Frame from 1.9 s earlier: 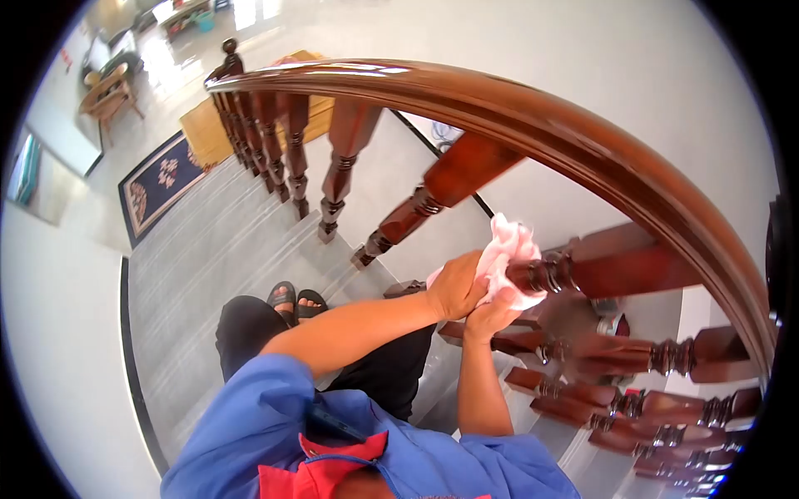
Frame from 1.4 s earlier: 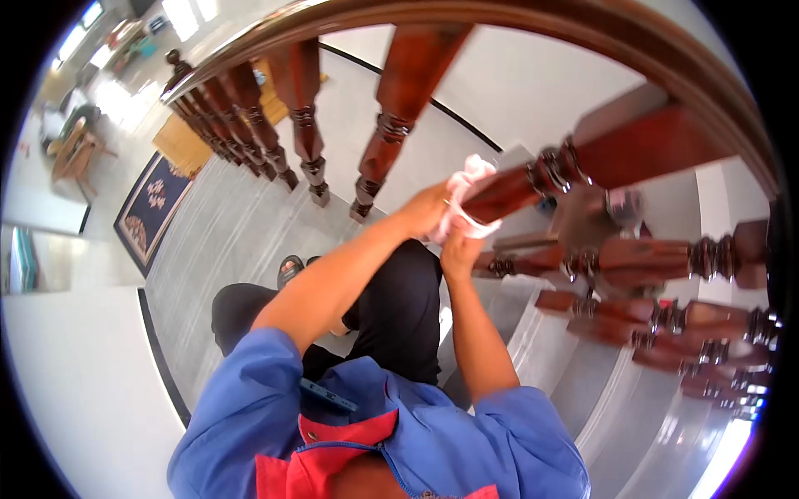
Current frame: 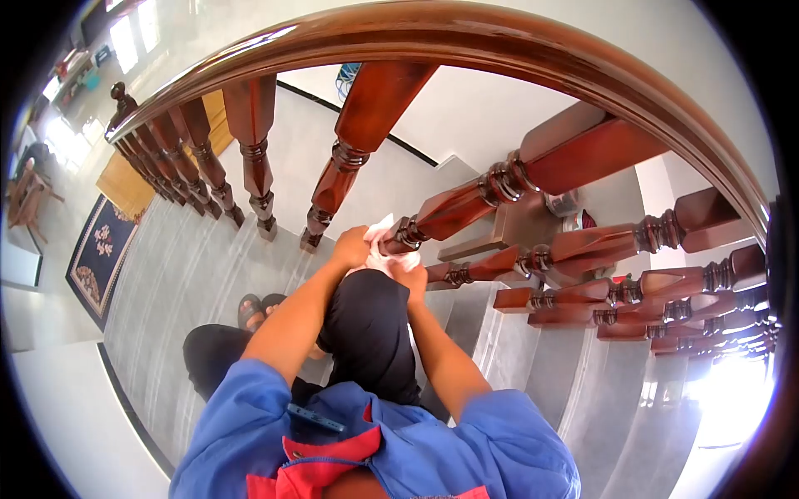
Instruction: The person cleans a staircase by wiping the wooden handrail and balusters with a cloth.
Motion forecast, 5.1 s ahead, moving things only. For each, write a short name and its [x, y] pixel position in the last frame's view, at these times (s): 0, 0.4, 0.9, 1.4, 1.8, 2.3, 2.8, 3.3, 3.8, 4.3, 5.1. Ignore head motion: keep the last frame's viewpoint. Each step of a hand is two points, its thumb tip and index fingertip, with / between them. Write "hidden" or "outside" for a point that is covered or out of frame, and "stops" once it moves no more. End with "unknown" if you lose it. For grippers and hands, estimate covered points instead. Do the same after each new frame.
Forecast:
pink cleaning cloth: [385, 249] [483, 225] [519, 162] [481, 197] [420, 232] [382, 253] [358, 202] [353, 163] [325, 215] [324, 214] [349, 155]
left hand: [371, 236]/[370, 234] [458, 183]/[460, 164] [557, 210]/[533, 126] [484, 200]/[486, 165] [413, 198]/[428, 196] [379, 243]/[380, 235] [317, 184]/[317, 175] [328, 125]/[340, 91] [305, 194]/[317, 195] [298, 193]/[308, 199] [329, 129]/[340, 91]
right hand: [389, 258]/[398, 253] [512, 229]/[535, 214] [546, 174]/[525, 142] [514, 171]/[486, 143] [459, 212]/[443, 191] [401, 248]/[395, 257] [398, 182]/[394, 169] [399, 122]/[367, 106] [349, 198]/[337, 185] [347, 202]/[341, 198] [392, 136]/[372, 115]

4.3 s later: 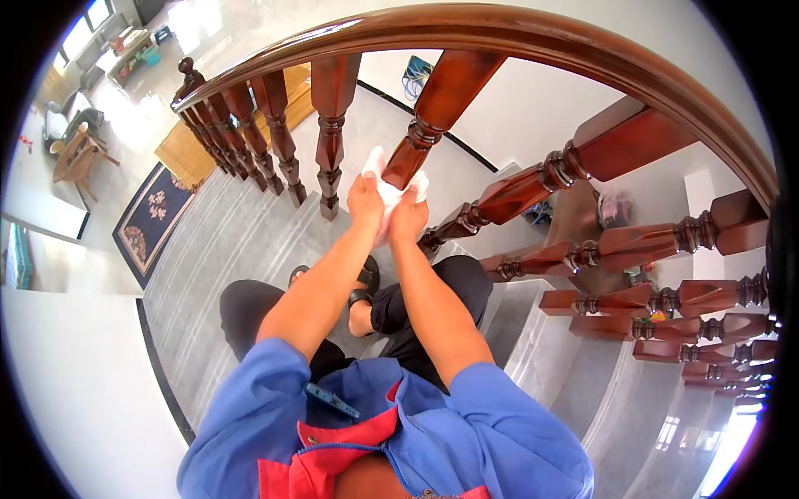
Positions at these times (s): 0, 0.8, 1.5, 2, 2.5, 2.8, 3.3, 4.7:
pink cleaning cloth: [391, 192] [425, 132] [398, 181] [388, 185] [458, 227] [486, 241] [482, 219] [543, 212]
left hand: [369, 169]/[377, 176] [413, 103]/[420, 76] [374, 163]/[384, 159] [377, 170]/[384, 162] [435, 190]/[444, 198] [485, 192]/[492, 184] [494, 214]/[486, 184] [543, 183]/[537, 157]
right hand: [414, 183]/[408, 180] [463, 122]/[445, 103] [409, 185]/[412, 173] [413, 177]/[401, 171] [464, 236]/[466, 223] [513, 235]/[507, 228] [499, 194]/[487, 188] [564, 211]/[573, 193]

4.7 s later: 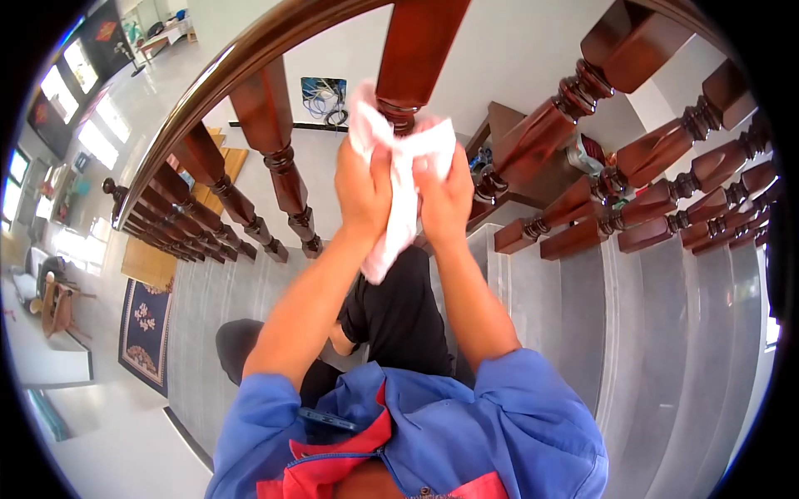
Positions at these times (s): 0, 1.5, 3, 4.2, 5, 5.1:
pink cleaning cloth: [399, 168] [589, 90] [453, 236] [268, 130] [307, 230] [309, 230]
left hand: [380, 143]/[369, 123] [599, 83]/[576, 55] [446, 225]/[441, 219] [229, 122]/[259, 110] [286, 212]/[296, 208] [283, 218]/[287, 220]
right hand: [416, 156]/[427, 132] [629, 90]/[606, 63] [469, 241]/[463, 231] [285, 80]/[274, 75] [320, 203]/[310, 209] [321, 207]/[315, 213]

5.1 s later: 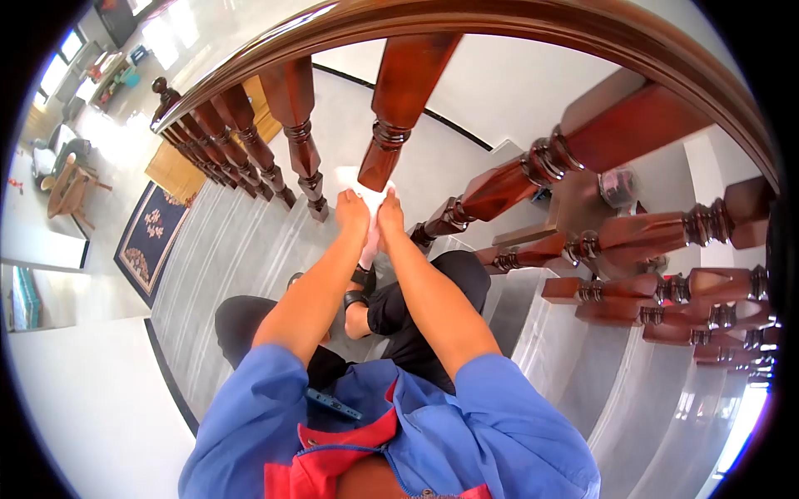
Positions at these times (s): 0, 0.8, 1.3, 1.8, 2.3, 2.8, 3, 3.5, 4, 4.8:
pink cleaning cloth: [371, 206] [613, 151] [499, 186] [454, 230] [709, 166] [757, 179] [722, 140] [303, 73] [279, 81] [650, 162]
left hand: [350, 186]/[352, 188] [591, 59]/[596, 73] [480, 167]/[487, 170] [424, 185]/[415, 185] [655, 17]/outside unknown
right hand: [392, 187]/[381, 189] [667, 146]/[662, 128] [535, 187]/[520, 159] [489, 237]/[497, 218] unknown

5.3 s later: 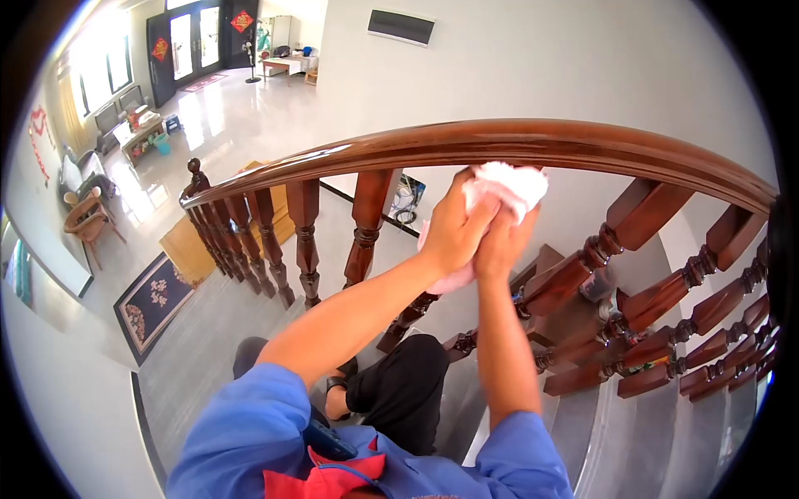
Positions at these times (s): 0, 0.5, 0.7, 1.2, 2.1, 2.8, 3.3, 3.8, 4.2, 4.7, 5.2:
pink cleaning cloth: [493, 206] [414, 309] [407, 303] [370, 217] [360, 280] [443, 127] [530, 166] [322, 182] [287, 191] [302, 189] [476, 227]
left hand: [490, 194]/[480, 170] [414, 302]/[416, 285] [400, 296]/[398, 288] [333, 203]/[333, 192] [340, 251]/[353, 259] [416, 89]/[396, 78] [510, 116]/[499, 123] [323, 134]/[331, 141] [289, 144]/[297, 149] [291, 149]/[290, 151] [457, 200]/[456, 187]
right hand: [498, 198]/[516, 177] [412, 309]/[414, 287] [413, 311]/[427, 294] [392, 217]/[412, 206] [365, 269]/[373, 265] [501, 80]/[532, 64] [552, 117]/[570, 107] [329, 164]/[357, 148] [298, 170]/[315, 148] [318, 179]/[320, 150] [525, 247]/[531, 220]

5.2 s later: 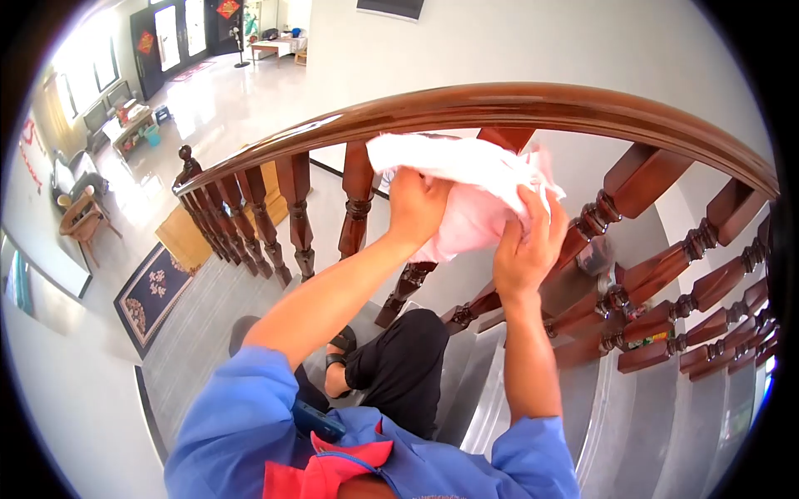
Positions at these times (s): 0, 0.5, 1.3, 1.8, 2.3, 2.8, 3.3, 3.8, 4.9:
pink cleaning cloth: [468, 193] [466, 160] [418, 297] [365, 294] [403, 342] [416, 352] [418, 350] [413, 355] [409, 340]
left hand: [448, 167]/[446, 154] [479, 151]/[477, 135] [379, 273]/[374, 235] [378, 255]/[401, 209] [427, 400]/[457, 389] [406, 336]/[391, 319] [419, 287]/[413, 282] [369, 348]/[363, 352] [339, 338]/[336, 337]
right hand: [520, 214]/[525, 185] [500, 147]/[525, 133] [437, 280]/[434, 238] [407, 290]/[408, 254] [452, 358]/[461, 335] [452, 379]/[467, 363] [441, 400]/[446, 399] [453, 380]/[466, 361] [472, 357]/[485, 341]

